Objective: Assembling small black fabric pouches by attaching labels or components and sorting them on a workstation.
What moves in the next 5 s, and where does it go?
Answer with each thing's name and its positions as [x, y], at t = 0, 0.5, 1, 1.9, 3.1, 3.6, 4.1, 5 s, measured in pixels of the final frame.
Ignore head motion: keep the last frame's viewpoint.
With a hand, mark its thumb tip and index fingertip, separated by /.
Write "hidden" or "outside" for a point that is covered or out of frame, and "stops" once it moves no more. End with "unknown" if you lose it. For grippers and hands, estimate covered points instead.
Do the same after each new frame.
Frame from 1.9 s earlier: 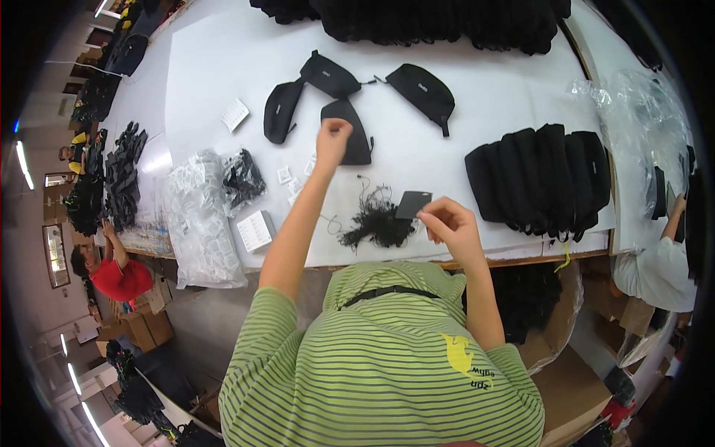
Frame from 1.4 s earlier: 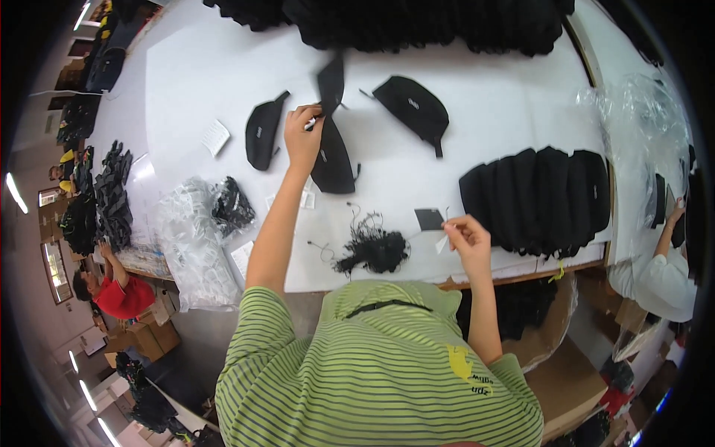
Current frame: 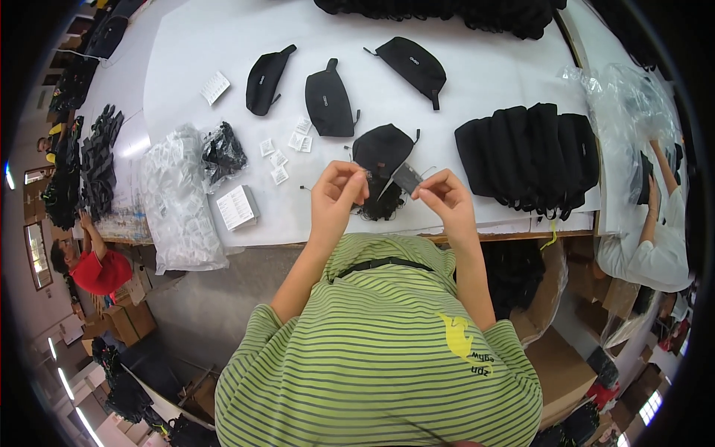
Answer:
black zip pouch: [382, 149] [376, 164] [374, 165] [384, 199] [390, 217] [388, 228] [376, 250] [402, 277]
black and white hang tags: [406, 178] [403, 179] [399, 179] [419, 215] hidden hidden hidden [473, 188]
left hand: [365, 176]/[364, 172] [398, 202]/[395, 199] unknown
right hand: [417, 192]/[421, 186] [409, 188]/[408, 191] [408, 186]/[406, 187] [412, 186]/[402, 192] [420, 216]/[418, 210] [417, 229]/[415, 222] [415, 269]/[414, 242] [481, 182]/[465, 187]

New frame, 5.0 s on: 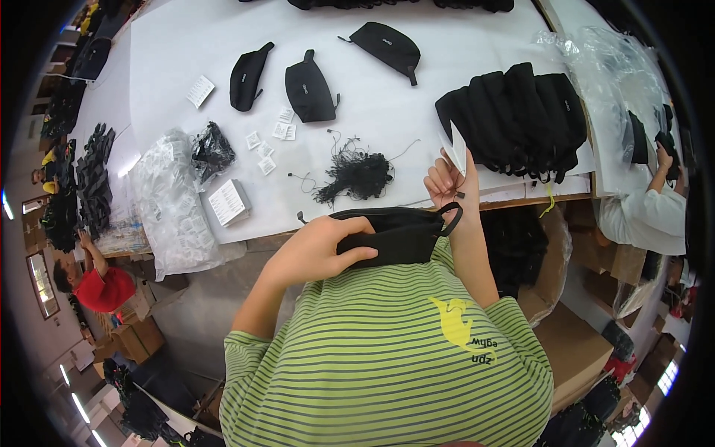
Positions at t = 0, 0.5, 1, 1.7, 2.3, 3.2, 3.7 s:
black zip pouch: [389, 236] [389, 236] [387, 220] [374, 172] [339, 138] [386, 174] [376, 162]
black and white hang tags: [456, 149] [443, 159] hidden hidden hidden hidden hidden
small white desiccant packet: [266, 165] [266, 165] [266, 165] [286, 138] hidden hidden hidden
left hand: [375, 253]/[367, 242] [377, 254]/[371, 239] [379, 228]/[378, 215] [299, 142]/[292, 137] [337, 151]/[343, 133] [388, 173]/[387, 162] [365, 151]/[380, 150]
right hand: [462, 142]/[447, 148] [452, 150]/[446, 169] [397, 211]/[404, 204] [403, 194]/[405, 180] [382, 178]/[383, 161] [426, 119]/[428, 108] [404, 172]/[412, 164]

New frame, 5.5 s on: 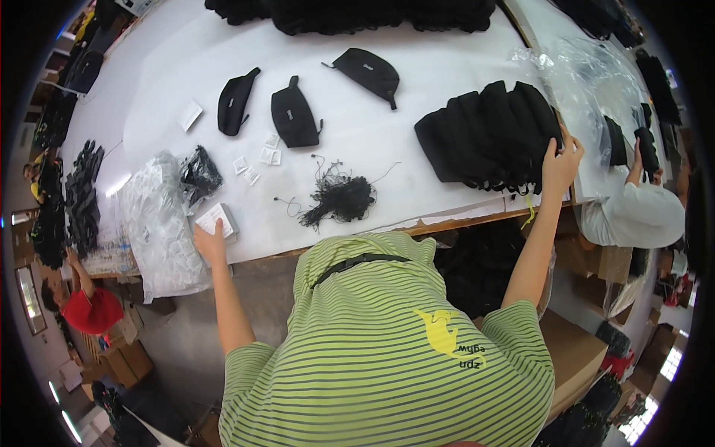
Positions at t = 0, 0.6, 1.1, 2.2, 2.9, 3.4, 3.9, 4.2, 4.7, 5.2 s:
black zip pouch: [235, 104] [235, 104] [235, 104] [235, 104] [235, 104] [235, 104] [229, 128] [243, 149] [226, 165] [225, 182]
black and white hang tags: [214, 221] [214, 220] [209, 206] [298, 185] [266, 179] [282, 120] [293, 149] [273, 177] [263, 188] [258, 185]
black tag string: [387, 171] [387, 171] [383, 163] [292, 166] [261, 147] [274, 95] [284, 135] [248, 169] [232, 181] [234, 187]
left hand: [219, 221]/[195, 222] [218, 219]/[194, 226] [217, 205]/[202, 203] [296, 189]/[298, 165] [271, 157]/[274, 161] [277, 84]/[273, 81] [264, 130]/[255, 126] [256, 175]/[257, 171] [232, 186]/[234, 182] [253, 195]/[253, 193]
right hand: [551, 139]/[556, 126] [395, 162]/[402, 158] [391, 149]/[395, 147] [311, 176]/[315, 176] [272, 155]/[279, 154] [286, 115]/[287, 121] [292, 147]/[294, 150] [260, 174]/[264, 170] [265, 178]/[270, 172] [257, 180]/[259, 176]

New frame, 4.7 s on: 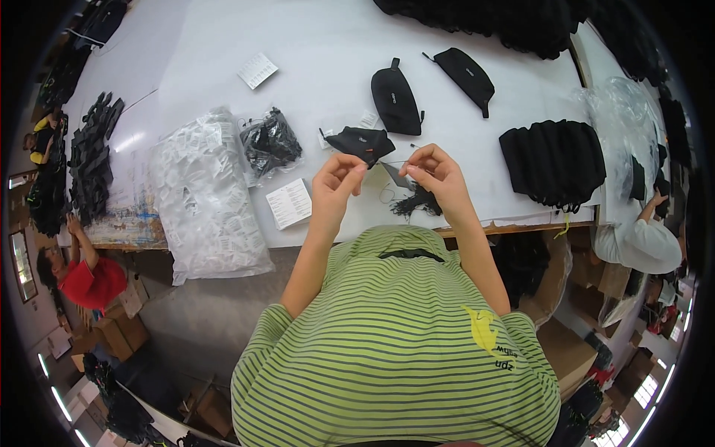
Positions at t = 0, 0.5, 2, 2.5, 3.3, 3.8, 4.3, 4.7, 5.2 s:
black zip pouch: [362, 143] [369, 163] [384, 182] [394, 201] [339, 179] [390, 217] [399, 206] [387, 209] [396, 177]
black and white hang tags: [395, 175] [397, 172] hidden hidden [436, 197] [478, 158] [392, 179] hidden hidden
black tag string: [385, 165] [403, 176] hidden hidden hidden hidden hidden hidden hidden
small white desiccant packet: [328, 138] [328, 138] [328, 138] [328, 138] [328, 138] [328, 138] [328, 138] [335, 146] [398, 172]
left hand: [363, 167]/[362, 163] [397, 184]/[394, 181] [376, 198]/[378, 183] [381, 214]/[387, 205] [329, 194]/[325, 186] [378, 229]/[375, 220] [382, 224]/[381, 211] [351, 158]/[348, 147] [381, 167]/[377, 149]
right hand: [408, 167]/[411, 162] [410, 170]/[407, 165] [406, 185]/[403, 178] [403, 197]/[399, 189] [425, 205]/[426, 195] [485, 155]/[474, 165] [408, 189]/[423, 191] [407, 228]/[418, 217] [407, 196]/[413, 187]

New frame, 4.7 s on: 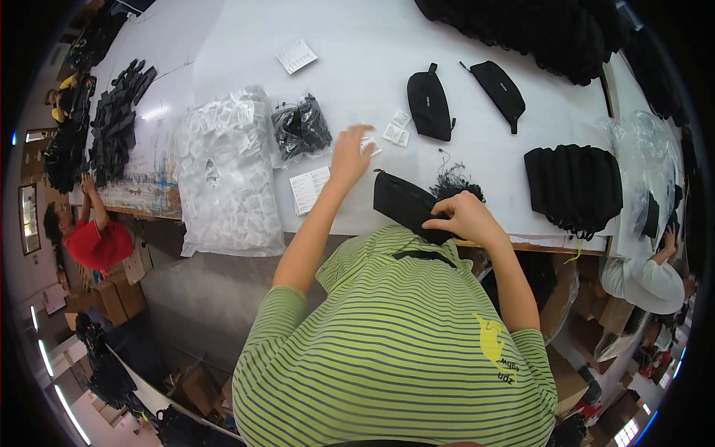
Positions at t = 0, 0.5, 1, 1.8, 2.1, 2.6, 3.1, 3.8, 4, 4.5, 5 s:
black zip pouch: [410, 207] [423, 177] [383, 153] [373, 157] [366, 153] [371, 154] [428, 198] [397, 175] [405, 182] [375, 148] [418, 200]
small white desiccant packet: [364, 141] [425, 171] hidden hidden hidden hidden hidden hidden hidden hidden hidden
left hand: [379, 154]/[377, 143] [409, 166]/[408, 147] [383, 162]/[389, 149] [364, 154]/[372, 143] [364, 157]/[354, 138] [369, 159]/[357, 138] [430, 193]/[431, 172] [392, 155]/[405, 155] [403, 158]/[411, 154] [369, 139]/[380, 135] [387, 191]/[371, 153]
right hand: [427, 228]/[438, 219] [431, 197]/[438, 189] [410, 192]/[419, 162] [435, 188]/[439, 167] [458, 191]/[458, 175] [447, 206]/[445, 180] [464, 153]/[455, 134] [427, 221]/[432, 214] [431, 210]/[437, 207] [434, 206]/[451, 175] [449, 205]/[445, 182]

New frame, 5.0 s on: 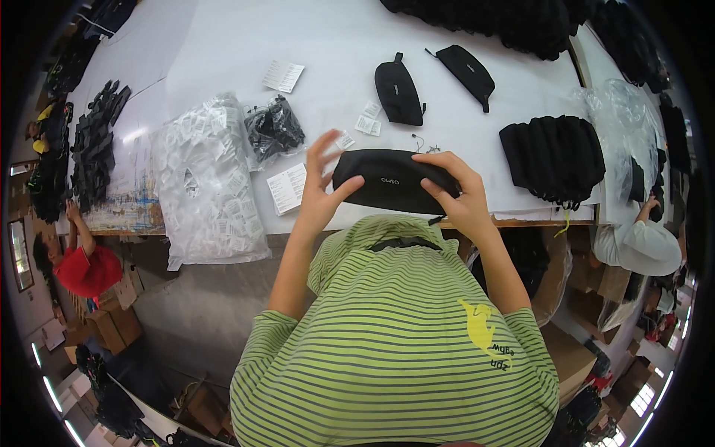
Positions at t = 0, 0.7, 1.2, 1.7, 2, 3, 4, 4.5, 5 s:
black zip pouch: [393, 181] [592, 126] [592, 148] stops
black and white hang tags: hidden [293, 188] [287, 187] [289, 187] [305, 181] [355, 184] [363, 200] [411, 142] [456, 146]
black tag string: hidden [377, 177] [377, 177] [381, 177] [379, 169] [376, 165] [374, 172] [418, 128] [467, 142]
left hand: [361, 176]/[341, 141] [287, 175]/[265, 160] [288, 193]/[264, 184] [284, 189]/[270, 188] [300, 180]/[290, 174] [365, 174]/[363, 176] [363, 168]/[367, 174] [405, 107]/[404, 112] [392, 85]/[389, 65]
right hand: [425, 182]/[417, 158] [599, 160]/[607, 150] [567, 149]/[571, 137] [390, 176]/[392, 173] [387, 166]/[393, 164] [380, 169]/[370, 145] [379, 173]/[382, 171] [423, 137]/[420, 144] [468, 145]/[462, 148]

